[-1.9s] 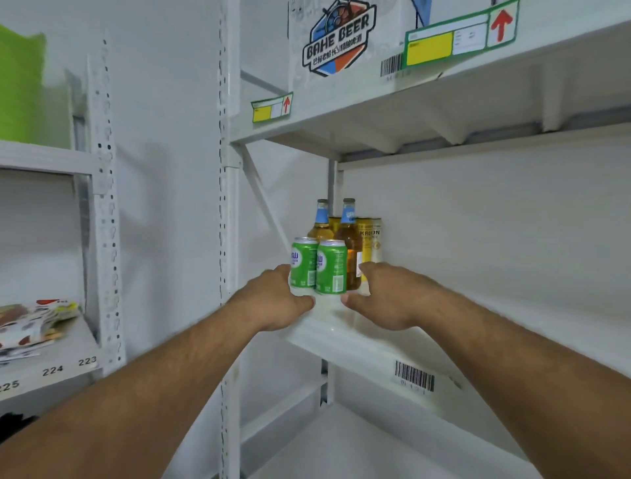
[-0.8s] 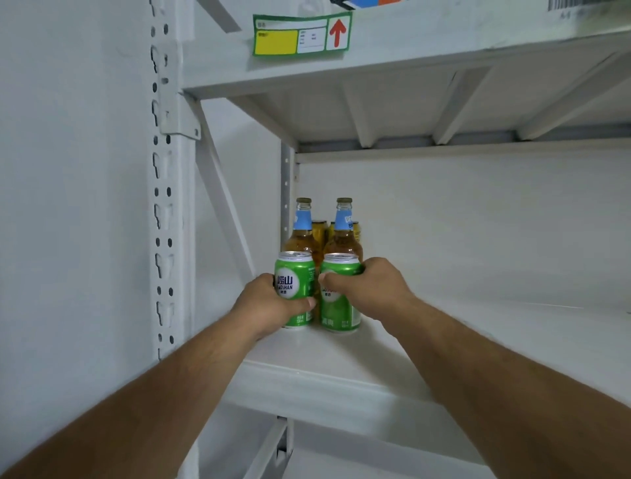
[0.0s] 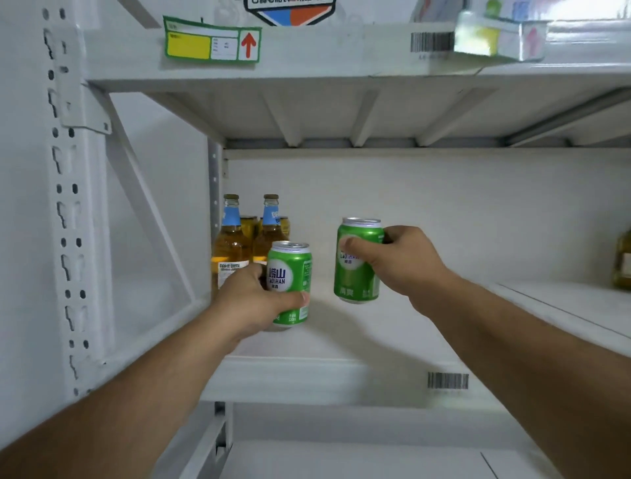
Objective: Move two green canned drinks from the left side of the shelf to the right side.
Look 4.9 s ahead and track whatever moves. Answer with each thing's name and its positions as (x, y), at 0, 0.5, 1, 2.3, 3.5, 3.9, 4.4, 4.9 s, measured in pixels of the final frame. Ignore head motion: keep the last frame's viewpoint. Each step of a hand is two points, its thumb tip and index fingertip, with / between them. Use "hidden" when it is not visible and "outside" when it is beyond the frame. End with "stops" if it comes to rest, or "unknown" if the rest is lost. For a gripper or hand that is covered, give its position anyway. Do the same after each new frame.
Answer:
green drink can: (289, 283) (515, 304) outside outside outside outside outside outside
green drink can: (358, 260) outside outside outside outside outside outside outside
left hand: (309, 301)/(292, 280) (535, 330)/(496, 304) outside outside outside outside outside outside
right hand: (345, 240)/(357, 249) (605, 249)/(611, 260) outside outside outside outside outside outside

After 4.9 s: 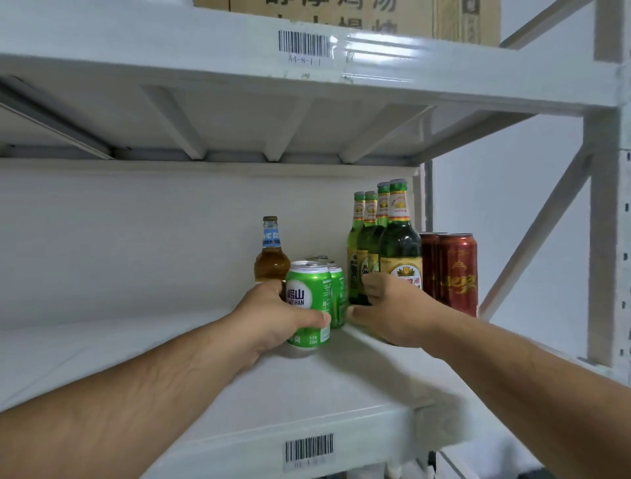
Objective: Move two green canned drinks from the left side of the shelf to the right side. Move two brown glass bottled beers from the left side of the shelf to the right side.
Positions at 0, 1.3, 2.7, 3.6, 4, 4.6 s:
green drink can: (309, 304) (339, 304) stops
left hand: (328, 324)/(311, 300) (241, 355)/(200, 309) unknown
right hand: (347, 311)/(357, 305) (254, 359)/(255, 312) unknown

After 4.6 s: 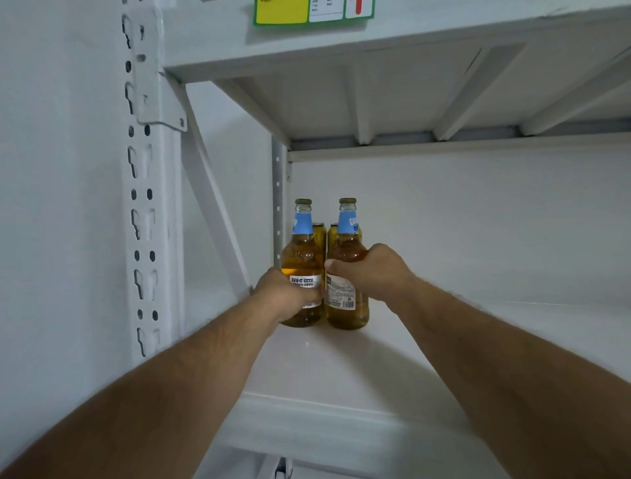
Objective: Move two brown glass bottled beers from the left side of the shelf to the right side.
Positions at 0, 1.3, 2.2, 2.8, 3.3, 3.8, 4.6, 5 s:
brown beer bottle with blue neck label: (303, 272) (443, 274) outside outside outside outside outside outside
brown beer bottle with blue neck label: (347, 274) (565, 261) hidden hidden outside outside outside outside
left hand: (333, 293)/(307, 281) (497, 304)/(453, 280) outside outside outside outside outside outside
right hand: (327, 258)/(344, 265) (533, 236)/(562, 242) outside outside outside outside outside outside

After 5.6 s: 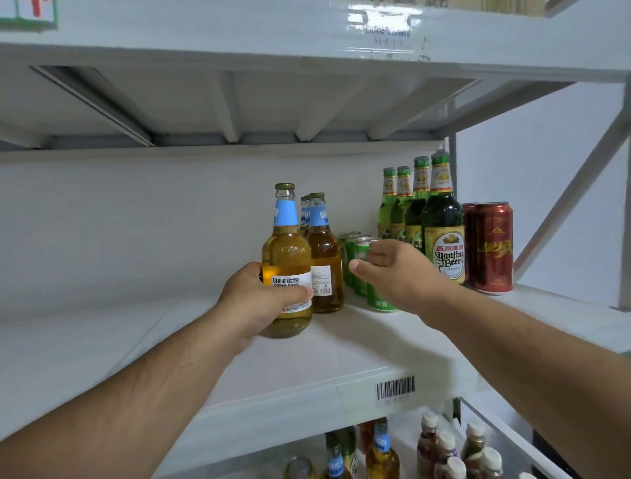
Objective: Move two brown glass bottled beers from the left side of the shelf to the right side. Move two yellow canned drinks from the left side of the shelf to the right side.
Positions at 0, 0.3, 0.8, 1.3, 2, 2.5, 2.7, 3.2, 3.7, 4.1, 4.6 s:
brown beer bottle with blue neck label: (287, 274) (320, 271) (332, 273) (330, 266) stops
left hand: (315, 292)/(294, 276) (349, 291)/(323, 271) (366, 294)/(339, 277) (354, 304)/(320, 282) outside unknown
right hand: (351, 260)/(367, 248) (372, 263)/(383, 231) (398, 280)/(400, 256) (384, 297)/(376, 256) outside unknown

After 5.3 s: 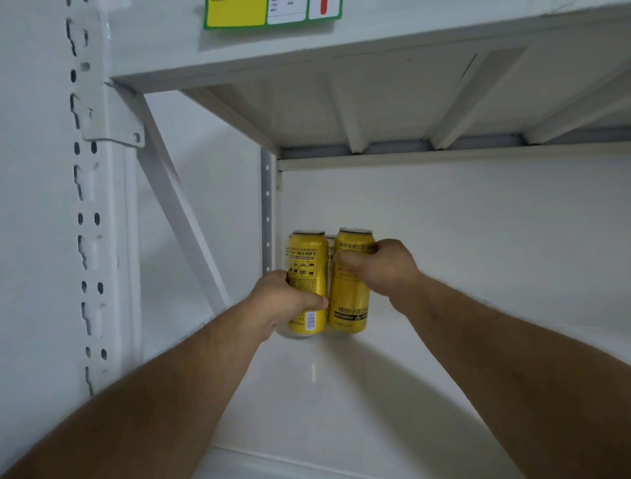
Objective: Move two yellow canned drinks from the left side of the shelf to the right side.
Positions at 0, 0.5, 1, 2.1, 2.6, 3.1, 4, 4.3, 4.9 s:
tall yellow can: (308, 282) (387, 286) outside outside outside outside outside outside outside
tall yellow can: (351, 281) (461, 274) outside outside outside outside outside outside hidden
left hand: (328, 309)/(314, 287) (413, 320)/(393, 289) outside outside outside outside outside outside outside
right hand: (337, 254)/(351, 260) (443, 237)/(460, 244) outside outside outside outside outside outside outside

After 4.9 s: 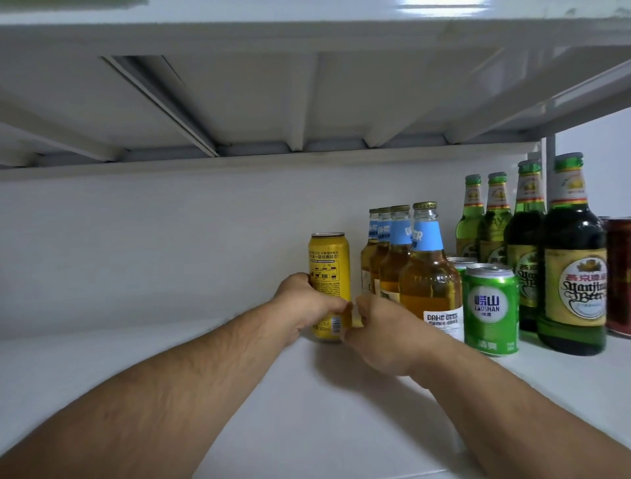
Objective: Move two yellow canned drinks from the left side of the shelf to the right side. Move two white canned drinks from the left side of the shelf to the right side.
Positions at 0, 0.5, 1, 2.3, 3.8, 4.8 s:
left hand: (354, 309)/(333, 289) (355, 312)/(332, 295) (228, 338)/(207, 291) outside outside outside
right hand: (344, 328)/(336, 318) (349, 335)/(340, 319) (280, 351)/(292, 305) outside outside outside

